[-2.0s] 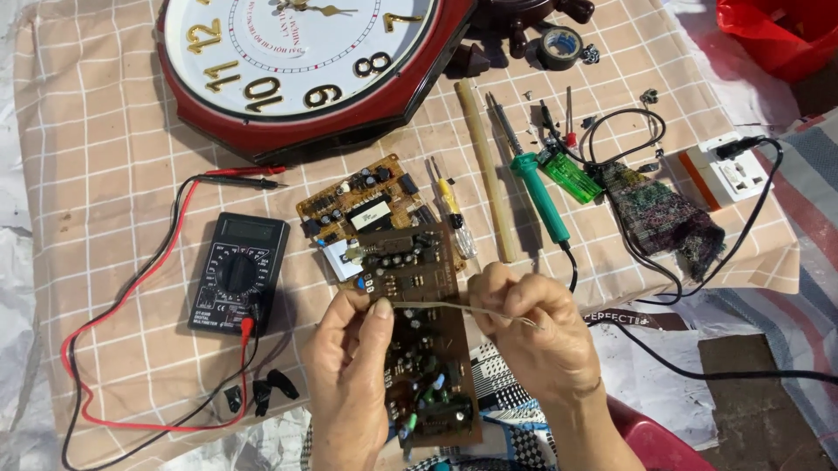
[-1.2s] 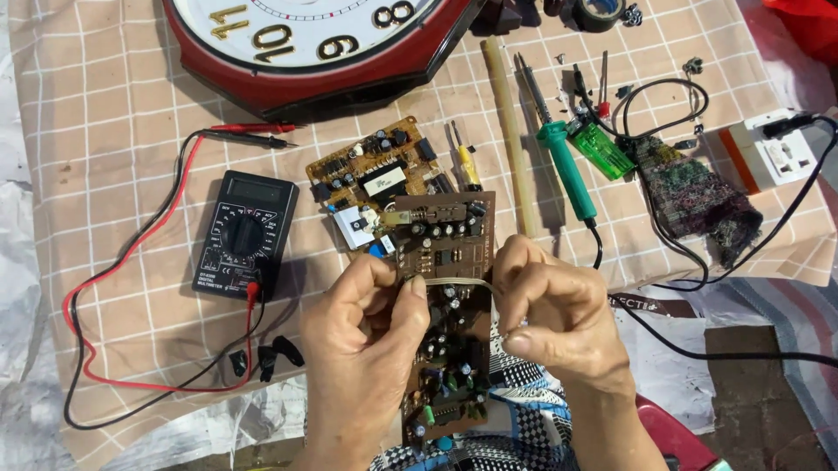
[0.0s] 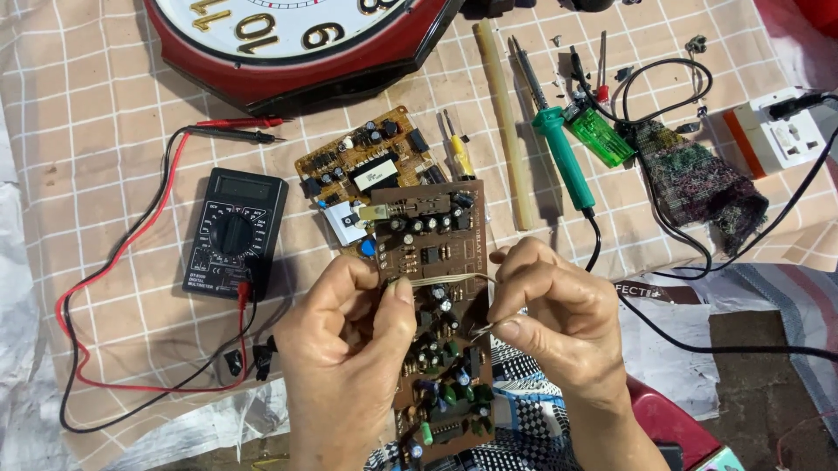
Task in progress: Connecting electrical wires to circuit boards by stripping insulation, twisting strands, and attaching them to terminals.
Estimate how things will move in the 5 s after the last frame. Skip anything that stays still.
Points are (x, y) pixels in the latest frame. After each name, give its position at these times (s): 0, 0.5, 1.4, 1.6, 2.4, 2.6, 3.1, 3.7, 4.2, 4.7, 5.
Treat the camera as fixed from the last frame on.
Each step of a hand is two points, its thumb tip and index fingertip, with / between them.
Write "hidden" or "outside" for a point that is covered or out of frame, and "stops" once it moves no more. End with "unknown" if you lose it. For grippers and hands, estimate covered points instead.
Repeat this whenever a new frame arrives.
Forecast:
long brown circuit board: (433, 318) (433, 312) (437, 311) (441, 308) (451, 310) (452, 312) (458, 310) stops
beige ribbon wire: (477, 276) (472, 281) (479, 281) (485, 277) (491, 264) (493, 265) (495, 266) (492, 260) stops
left hand: (409, 295)/(400, 311) (409, 295)/(398, 297) (415, 302)/(404, 314) (423, 298)/(406, 316) (435, 303)/(421, 309) (434, 300)/(421, 310) (442, 300)/(426, 315) (442, 300)/(426, 308) stops
right hand: (497, 324)/(501, 318) (486, 340)/(493, 334) (492, 337)/(497, 327) (494, 333)/(505, 326) (497, 311)/(503, 304) (494, 316)/(507, 308) (492, 310)/(499, 303) (482, 302)/(498, 305) (476, 304)/(496, 307) (478, 297)/(492, 304) (485, 294)/(496, 307)

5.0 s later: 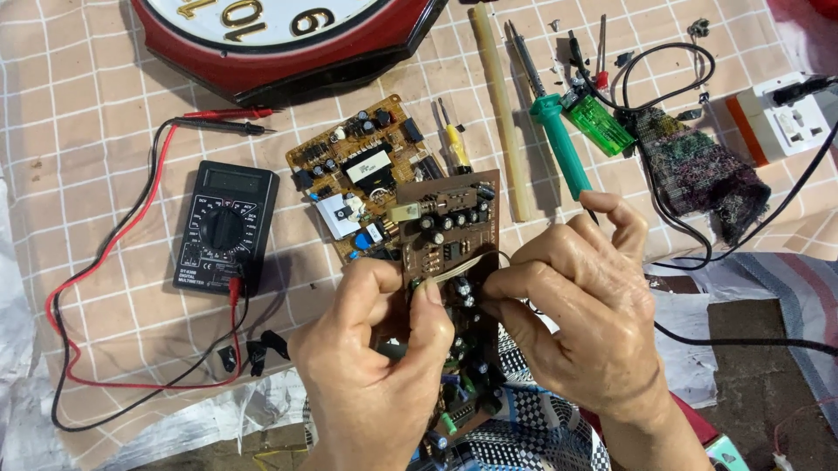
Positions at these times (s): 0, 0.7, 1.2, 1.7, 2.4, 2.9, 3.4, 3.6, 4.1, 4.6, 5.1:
long brown circuit board: (449, 305) (453, 313) (460, 317) (465, 319) (459, 322) (464, 325) (462, 323) (443, 305) (232, 345) (279, 308) (272, 288)
square yellow circuit board: (364, 175) (364, 175) (364, 175) (364, 175) (364, 175) (364, 175) (364, 175) (364, 175) (364, 175) (314, 217) (339, 214)
beige ribbon wire: (487, 254) (489, 260) (494, 261) (502, 265) (495, 264) (497, 266) (499, 266) (474, 249) (234, 286) (276, 253) (259, 235)
left hand: (433, 293)/(418, 304) (432, 294)/(419, 303) (438, 297)/(426, 313) (441, 296)/(427, 313) (437, 294)/(425, 306) (437, 302)/(428, 311) (437, 300)/(429, 309) (415, 289)/(413, 290) (171, 363)/(175, 367) (234, 312)/(229, 306) (216, 290)/(244, 302)
right hand: (479, 291)/(489, 304) (477, 316)/(489, 311) (489, 322)/(503, 304) (498, 308)/(511, 308) (494, 287)/(496, 307) (504, 323)/(523, 304) (516, 314)/(489, 317) (538, 301)/(534, 276) (462, 262)/(458, 228) (417, 234)/(416, 183) (438, 198)/(417, 153)

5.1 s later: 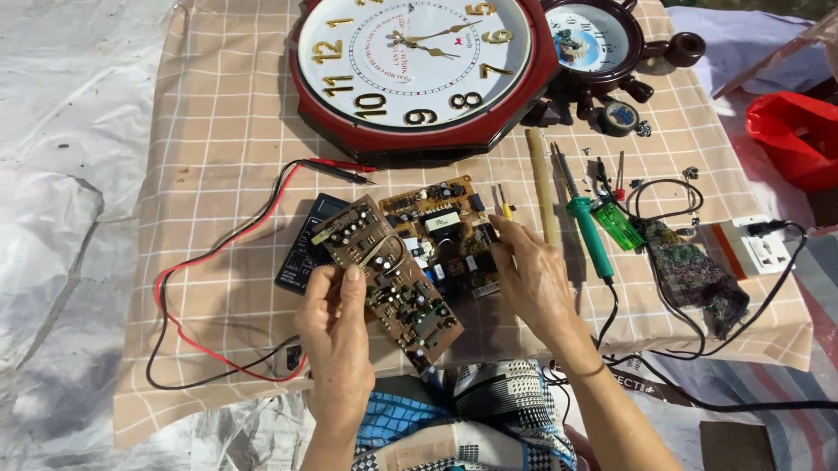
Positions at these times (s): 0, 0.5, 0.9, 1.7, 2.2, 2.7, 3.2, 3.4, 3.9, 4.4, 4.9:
long brown circuit board: (390, 280) (419, 283) (436, 288) (376, 305) (229, 350) (281, 312) (347, 299) (344, 310) (410, 304) (494, 277) (454, 310)
square yellow circuit board: (443, 239) (443, 235) (450, 230) (486, 236) (354, 189) (348, 194) (345, 193) (343, 196) (357, 191) stops
beige ribbon wire: (393, 239) (420, 245) (440, 243) (377, 252) (211, 298) (272, 264) (350, 251) (344, 257) (413, 260) (495, 242) (457, 269)
green-handled soldering iron: (584, 221) (584, 221) (584, 221) (584, 221) (584, 221) (584, 221) (584, 221) (584, 221) (584, 221) (618, 209) (630, 210)
yellow tester screwdriver: (507, 212) (507, 212) (507, 212) (507, 212) (507, 212) (507, 212) (507, 212) (507, 212) (507, 212) (507, 212) (544, 199)
left hand: (356, 270)/(363, 288) (384, 279)/(384, 294) (397, 283)/(397, 274) (325, 311)/(326, 302) (162, 388)/(170, 373) (225, 351)/(227, 330) (294, 339)/(287, 321) (292, 348)/(280, 312) (374, 337)/(363, 306) (467, 301)/(435, 290) (428, 340)/(424, 318)
right hand: (501, 249)/(493, 213) (494, 233)/(492, 206) (497, 235)/(498, 202) (544, 220)/(537, 197) (417, 167)/(405, 149) (405, 176)/(396, 160) (401, 179)/(388, 163) (400, 181)/(390, 168) (592, 270)/(594, 253) (642, 248)/(656, 227) (537, 243)/(529, 226)

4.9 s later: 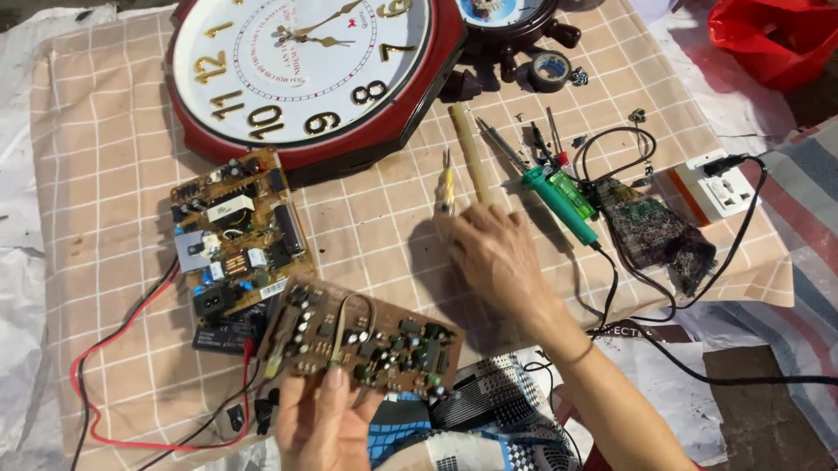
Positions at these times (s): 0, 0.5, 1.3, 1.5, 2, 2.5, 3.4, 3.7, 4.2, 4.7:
long brown circuit board: (363, 340) (419, 285) (440, 262) (438, 269) (443, 278) stops
beige ribbon wire: (356, 296) (407, 251) (419, 234) (417, 240) (423, 250) stops
long hot glue stick: (477, 177) (487, 177) (493, 207) (492, 216) (452, 293) (291, 375) (250, 390) (262, 391) (279, 388) (235, 383)
green lighter: (572, 194) (572, 194) (572, 194) (572, 194) (572, 194) (572, 194) (572, 194) (565, 191) (557, 182) (621, 177)
green-handled soldering iron: (545, 188) (545, 188) (545, 188) (545, 188) (545, 188) (545, 188) (529, 181) stops
yellow tester screwdriver: (448, 191) (442, 155) stops
left hand: (337, 381)/(333, 357) (388, 311)/(359, 308) (404, 314)/(403, 291) (412, 336)/(401, 303) (432, 345)/(408, 295) (306, 330)/(287, 311) (250, 388)/(231, 390) (269, 390)/(250, 378) (318, 365)/(302, 358) (340, 355)/(344, 349)
right hand: (457, 237)/(444, 221) (501, 246)/(503, 205) (539, 303)/(530, 269) (529, 326)/(521, 286) (479, 412)/(481, 384) (547, 282)/(550, 262) (559, 209)/(560, 198) (564, 213)/(579, 186) (564, 194)/(569, 168) (607, 186)/(617, 162)

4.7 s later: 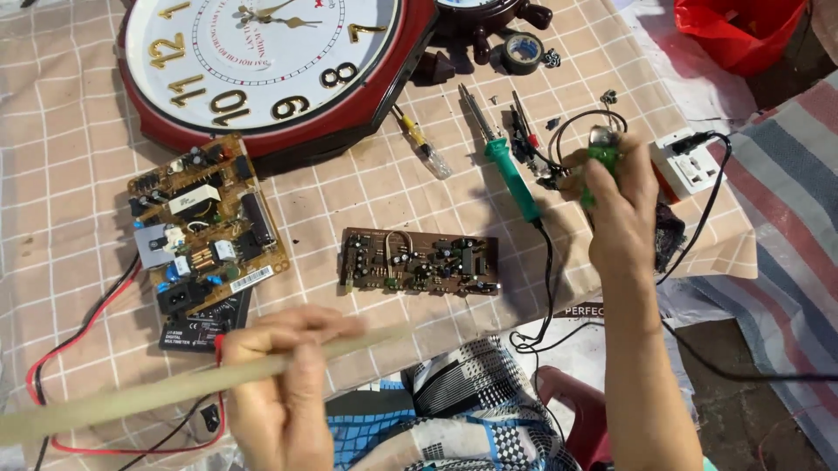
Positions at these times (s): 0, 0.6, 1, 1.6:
long hot glue stick: (196, 383) (384, 369) (333, 377) (292, 377)
green lighter: (600, 164) (539, 285) (526, 293) (481, 326)
left hand: (311, 350)/(316, 343) (374, 386)/(372, 338) outside/(444, 442) (309, 367)/(325, 352)
right hand: (584, 171)/(594, 147) (512, 307)/(503, 297) (505, 299)/(486, 294) (515, 299)/(461, 314)

